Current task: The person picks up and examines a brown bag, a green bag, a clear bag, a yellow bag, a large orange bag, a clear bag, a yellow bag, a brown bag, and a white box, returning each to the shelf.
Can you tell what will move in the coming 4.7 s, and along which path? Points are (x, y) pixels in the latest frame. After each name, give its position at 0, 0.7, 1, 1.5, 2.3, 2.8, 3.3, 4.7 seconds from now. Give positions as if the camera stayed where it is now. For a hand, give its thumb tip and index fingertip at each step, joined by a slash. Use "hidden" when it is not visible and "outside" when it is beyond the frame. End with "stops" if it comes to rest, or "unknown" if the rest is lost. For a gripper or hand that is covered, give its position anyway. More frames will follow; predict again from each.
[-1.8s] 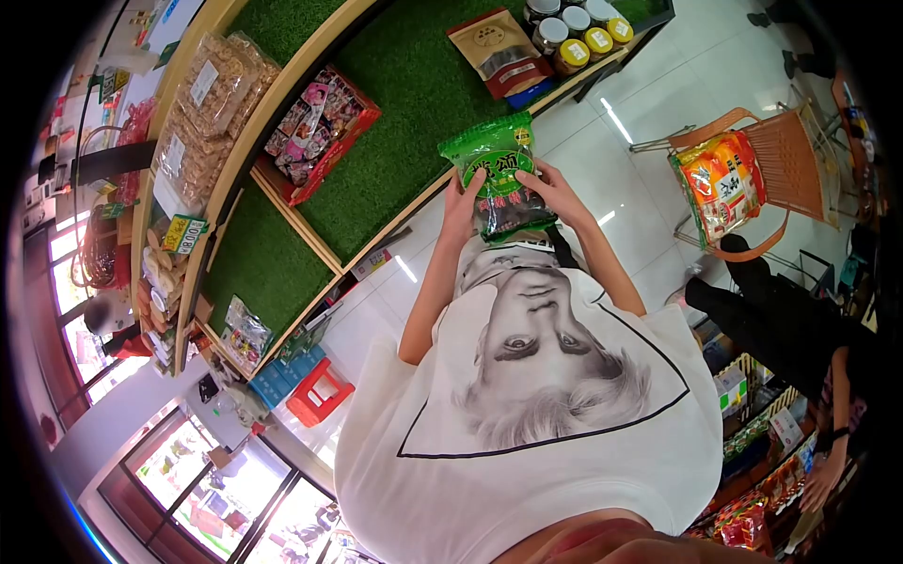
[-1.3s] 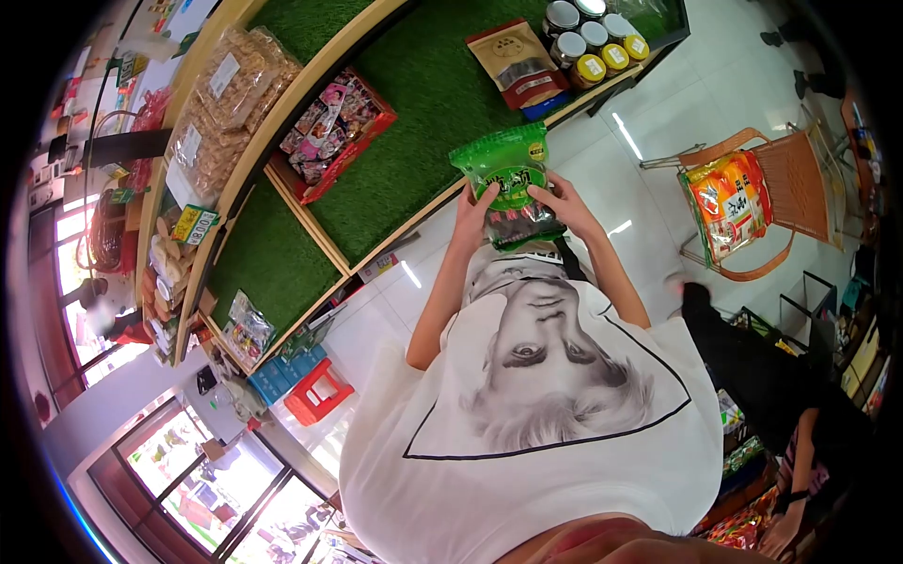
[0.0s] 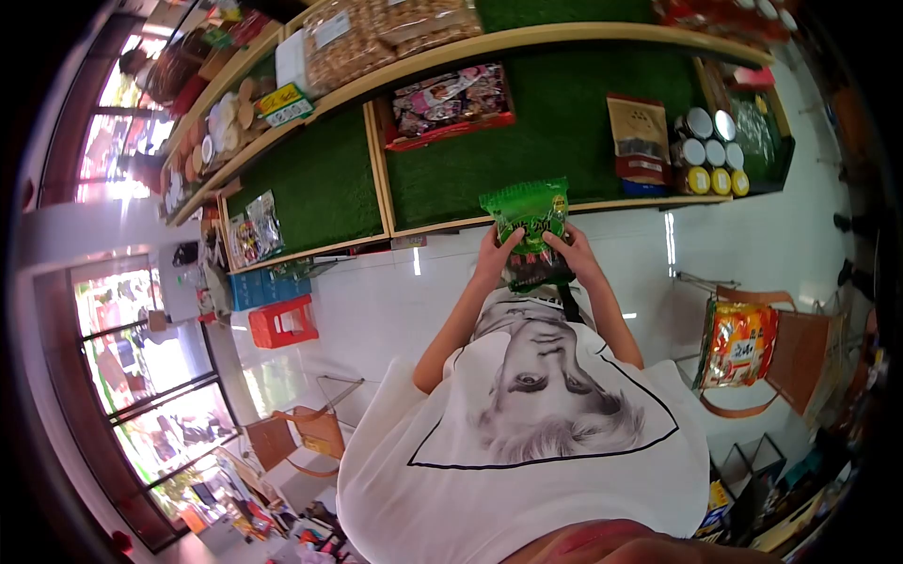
green snack bag: (531, 230) (356, 273) (325, 284) (289, 272) (244, 246) (233, 240) stops
left hand: (519, 232)/(515, 222) (329, 287)/(332, 279) (305, 302)/(307, 296) (273, 280)/(277, 279) (233, 258)/(229, 251) (232, 257)/(220, 245) (248, 266)/(241, 263) (436, 270)/(438, 270)
right hand: (545, 235)/(544, 227) (341, 269)/(346, 266) (306, 280)/(313, 278) (271, 267)/(277, 266) (234, 252)/(235, 247) (234, 258)/(238, 254) (297, 278)/(304, 277) (446, 380)/(448, 376)

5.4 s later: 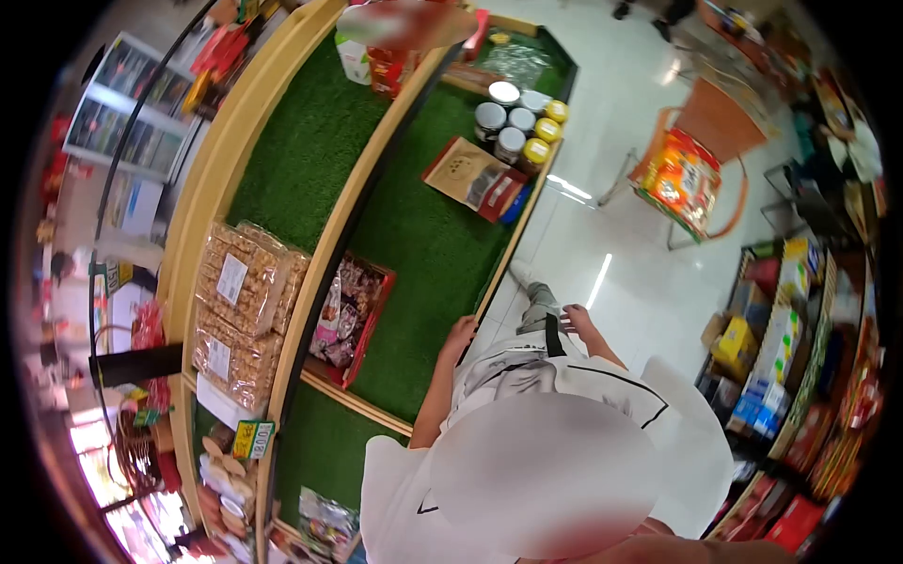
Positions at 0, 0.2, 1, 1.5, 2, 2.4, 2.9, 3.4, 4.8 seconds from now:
brown paper pouch with red trim: (476, 179) (476, 179) (472, 189) (463, 312) (437, 437) (392, 488) (389, 533) (371, 550) (316, 531)
left hand: (475, 323)/(475, 318) (481, 284)/(478, 282) (485, 216)/(479, 213) (473, 337)/(468, 336) (460, 491)/(457, 490) (429, 534)/(411, 535) outside/(396, 562) outside (328, 551)/(319, 546)
right hand: (564, 307)/(561, 307) (551, 242)/(549, 246) (508, 203)/(502, 197) (503, 320)/(505, 326) (430, 436)/(441, 445) (380, 485)/(390, 489) (377, 537)/(367, 534) outside/(365, 557) (340, 559)/(335, 554)

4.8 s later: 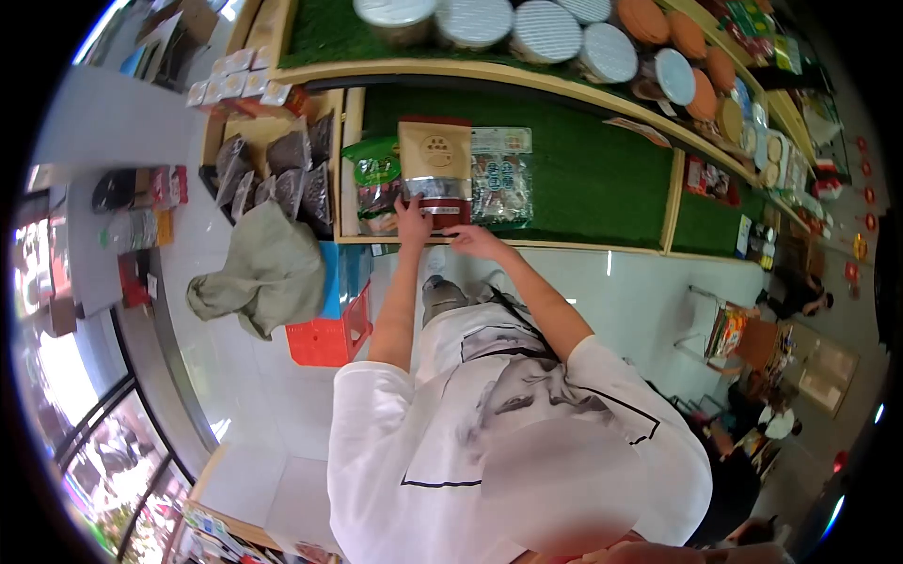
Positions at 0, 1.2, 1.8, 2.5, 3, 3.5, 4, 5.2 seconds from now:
white pouch with blue base and yellow label: (743, 238) (743, 238) (743, 238) (743, 238) (743, 238) (743, 238) (741, 236) (717, 305)
left hand: (424, 213)/(419, 192) (641, 327)/(645, 321) (603, 269)/(595, 263) (688, 278)/(684, 274) (717, 266)/(715, 255) (731, 255)/(725, 243) (739, 244)/(730, 241) (722, 320)/(710, 313)
right hand: (456, 245)/(447, 231) (545, 411)/(544, 409) (628, 393)/(624, 390) (661, 365)/(657, 363) (728, 320)/(723, 319) (751, 269)/(753, 266) (739, 248)/(743, 242) (722, 309)/(717, 303)

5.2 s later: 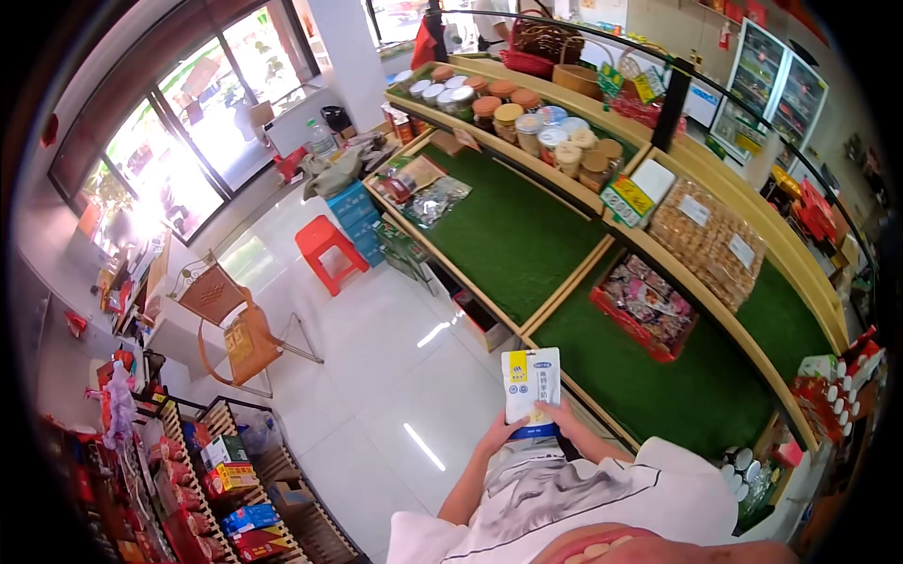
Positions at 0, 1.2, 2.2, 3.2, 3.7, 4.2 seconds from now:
white pouch with blue base and yellow label: (532, 392) (480, 229) (432, 191) hidden hidden (432, 193)
left hand: (527, 418)/(521, 407) (459, 235)/(460, 234) (424, 213)/(425, 201) (507, 316)/(521, 314) (531, 344)/(549, 339) (538, 358)/(549, 348)
right hand: (538, 405)/(538, 397) (478, 241)/(478, 247) (441, 354)/(448, 358) (409, 422)/(410, 422) (510, 437)/(510, 440) (490, 481)/(487, 480)

